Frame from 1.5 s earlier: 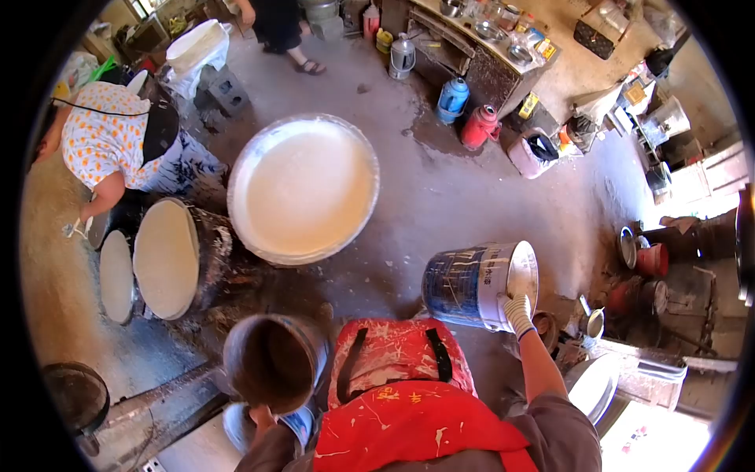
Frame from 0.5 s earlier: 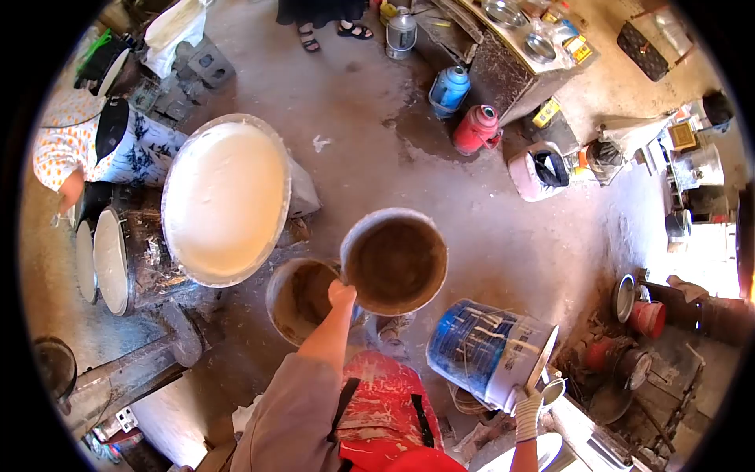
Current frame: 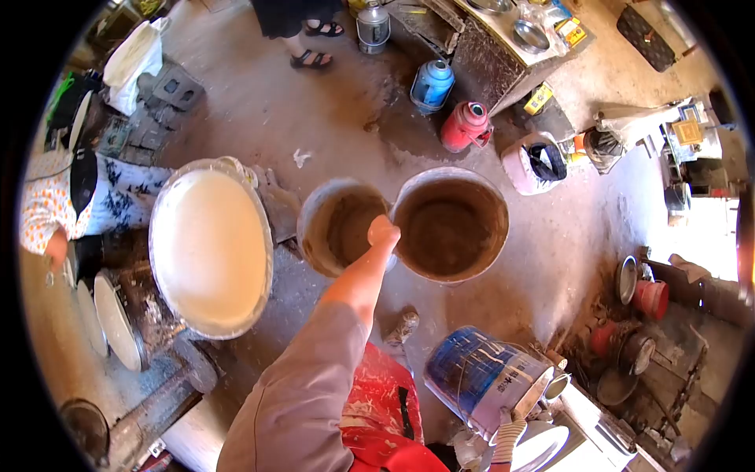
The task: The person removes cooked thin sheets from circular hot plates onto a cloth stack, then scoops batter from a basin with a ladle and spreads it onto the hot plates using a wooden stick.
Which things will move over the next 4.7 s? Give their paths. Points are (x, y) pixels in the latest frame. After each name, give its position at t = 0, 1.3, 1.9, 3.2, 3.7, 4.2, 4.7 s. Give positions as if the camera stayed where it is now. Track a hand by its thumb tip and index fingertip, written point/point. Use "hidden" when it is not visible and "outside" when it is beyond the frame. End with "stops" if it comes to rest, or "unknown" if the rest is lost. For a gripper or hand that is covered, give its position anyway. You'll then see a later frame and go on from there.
batter-splattered blue and white bucket: (486, 380) (451, 326) (487, 418) (607, 450) (624, 470) outside outside
blue bucket with brown interior: (449, 224) (324, 181) (308, 167) stops
pale blue bucket with brown interior: (343, 227) (296, 125) (269, 121) stops
left hand: (391, 231)/(388, 227) (292, 180)/(294, 168) (406, 344)/(410, 333) (551, 376)/(549, 368) (548, 384)/(548, 373) (457, 421)/(451, 416) (493, 423)/(489, 416)
right hand: (505, 409)/(503, 411) (449, 373)/(448, 373) (476, 441)/(471, 438) (612, 455)/(607, 453) outside outside outside

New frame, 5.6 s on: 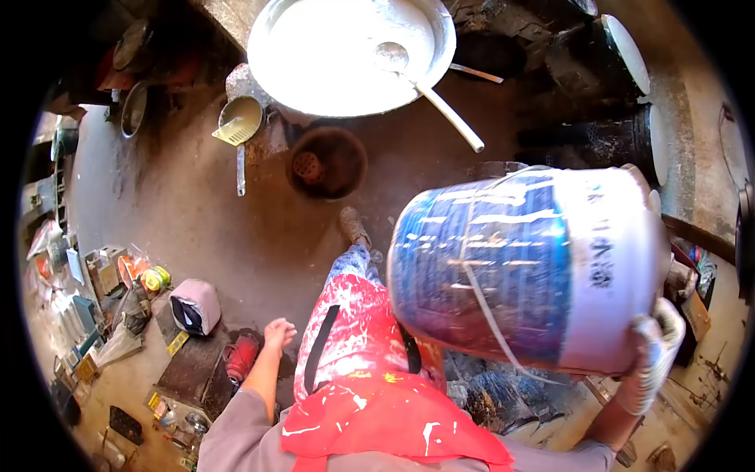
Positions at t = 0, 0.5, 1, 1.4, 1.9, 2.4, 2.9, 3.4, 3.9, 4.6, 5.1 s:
batter-splattered blue and white bucket: (525, 269) (411, 221) (405, 167) (375, 155) (361, 156) stops
dark bucket holding a spent briquette: (326, 163) (326, 163) (329, 165) (297, 200) (286, 196) stops
left hand: (286, 321)/(284, 316) (303, 208)/(300, 209) (305, 192)/(302, 196) (261, 219)/(258, 218) (255, 250)/(253, 246) (296, 271)/(297, 272) (471, 261)/(465, 255) (519, 251)/(512, 248) (550, 195)/(544, 194) (702, 163)/(699, 160) unknown
right hand: (642, 312)/(636, 312) (439, 235)/(442, 236) (375, 186)/(380, 184) (338, 152)/(345, 148) (340, 233)/(347, 227) (425, 341)/(418, 344) (522, 304)/(519, 301) (414, 363)/(410, 360) (467, 290)/(457, 284) (549, 292)/(543, 292) (564, 265)/(558, 261)

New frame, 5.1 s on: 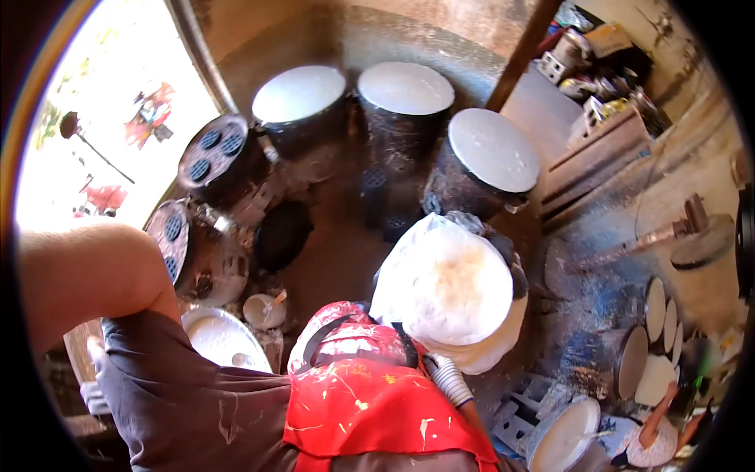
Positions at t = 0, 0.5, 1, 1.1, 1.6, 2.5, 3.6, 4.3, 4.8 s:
right hand: (427, 360)/(427, 356) (429, 396)/(427, 393) (377, 337)/(379, 338) (372, 325)/(375, 326) (321, 188)/(325, 192) (314, 124)/(313, 129) (288, 235)/(290, 237) (267, 299)/(269, 299) (261, 310)/(269, 307)

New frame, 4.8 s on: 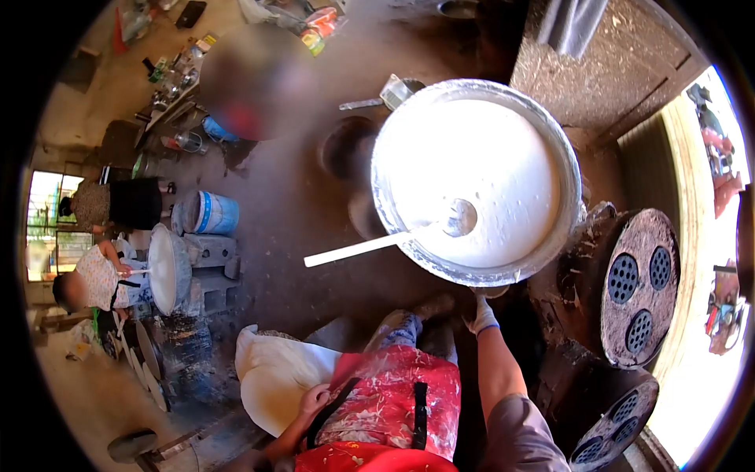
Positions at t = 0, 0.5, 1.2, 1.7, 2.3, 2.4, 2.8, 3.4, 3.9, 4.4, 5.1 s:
long-handled metal ladle: (392, 240) (392, 240) (412, 237) (392, 253) (396, 262) (396, 262) (391, 269) (389, 278) (394, 272) (396, 272) (411, 275)
flat wooden spreading stick: (479, 300) (491, 337) (479, 307) (433, 251) (430, 280) (430, 282) (425, 292) (421, 301) (427, 316) (408, 327) (418, 296)
left hand: (328, 394)/(327, 385) (337, 374)/(337, 364) (376, 261)/(370, 258) (347, 281)/(344, 273) (353, 287)/(347, 289) (353, 288)/(348, 289) (347, 288)/(338, 293) (362, 300)/(354, 304) (375, 298)/(368, 296) (382, 299)/(375, 301) (400, 293)/(397, 301)
right hand: (478, 290)/(472, 297) (482, 372)/(480, 374) (463, 378)/(475, 361) (457, 300)/(460, 281) (451, 329)/(454, 302) (451, 334)/(453, 306) (445, 347)/(449, 320) (429, 354)/(439, 330) (428, 362)/(436, 338) (416, 375)/(416, 341) (368, 324)/(381, 320)

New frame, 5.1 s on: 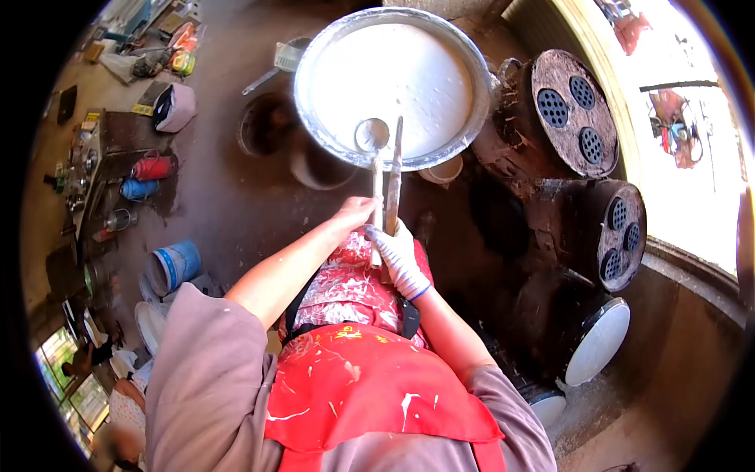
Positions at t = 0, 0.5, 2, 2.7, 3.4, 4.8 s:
long-handled metal ladle: (377, 183) (384, 178) (396, 161) stops
flat wooden spreading stick: (395, 183) (400, 158) (437, 182) (503, 217) (568, 284) (622, 334)
left hand: (378, 197)/(379, 208) (383, 139)/(379, 148) (328, 181)/(320, 166) (392, 284)/(383, 272) (364, 269)/(356, 268) (593, 363)/(589, 357)
right hand: (369, 227)/(377, 221) (378, 238)/(393, 213) (418, 232)/(420, 225) (502, 295)/(508, 279) (535, 341)/(543, 330) (581, 403)/(578, 406)

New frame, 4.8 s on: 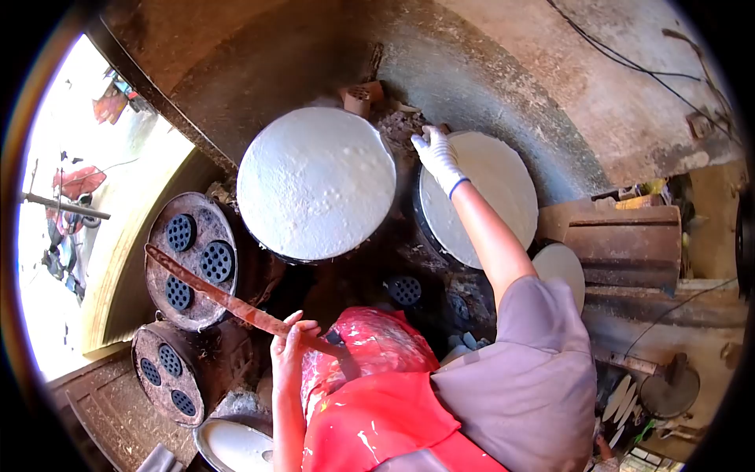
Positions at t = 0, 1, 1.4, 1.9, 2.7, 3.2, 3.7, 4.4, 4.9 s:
flat wooden spreading stick: (236, 304) (263, 267) (273, 268) (242, 312) (238, 297) (193, 342) (304, 362) (457, 395) (430, 393)
thin round cooked sheet: (316, 183) (316, 183) (316, 183) (316, 182) (316, 174) (360, 274) (540, 416) (483, 416) (484, 415)
left hand: (297, 328)/(299, 314) (328, 297)/(330, 288) (334, 300)/(336, 290) (306, 321)/(307, 308) (297, 313)/(299, 301) (243, 352)/(244, 333) (338, 390)/(344, 373) (451, 419)/(450, 405) (436, 418)/(435, 405)
right hand: (411, 138)/(422, 129) (480, 144)/(472, 130) (406, 134)/(411, 115) (354, 125)/(354, 122) (339, 138)/(339, 132) (425, 293)/(420, 280) (534, 440)/(536, 433) (454, 422)/(469, 417) (465, 355)/(478, 361)

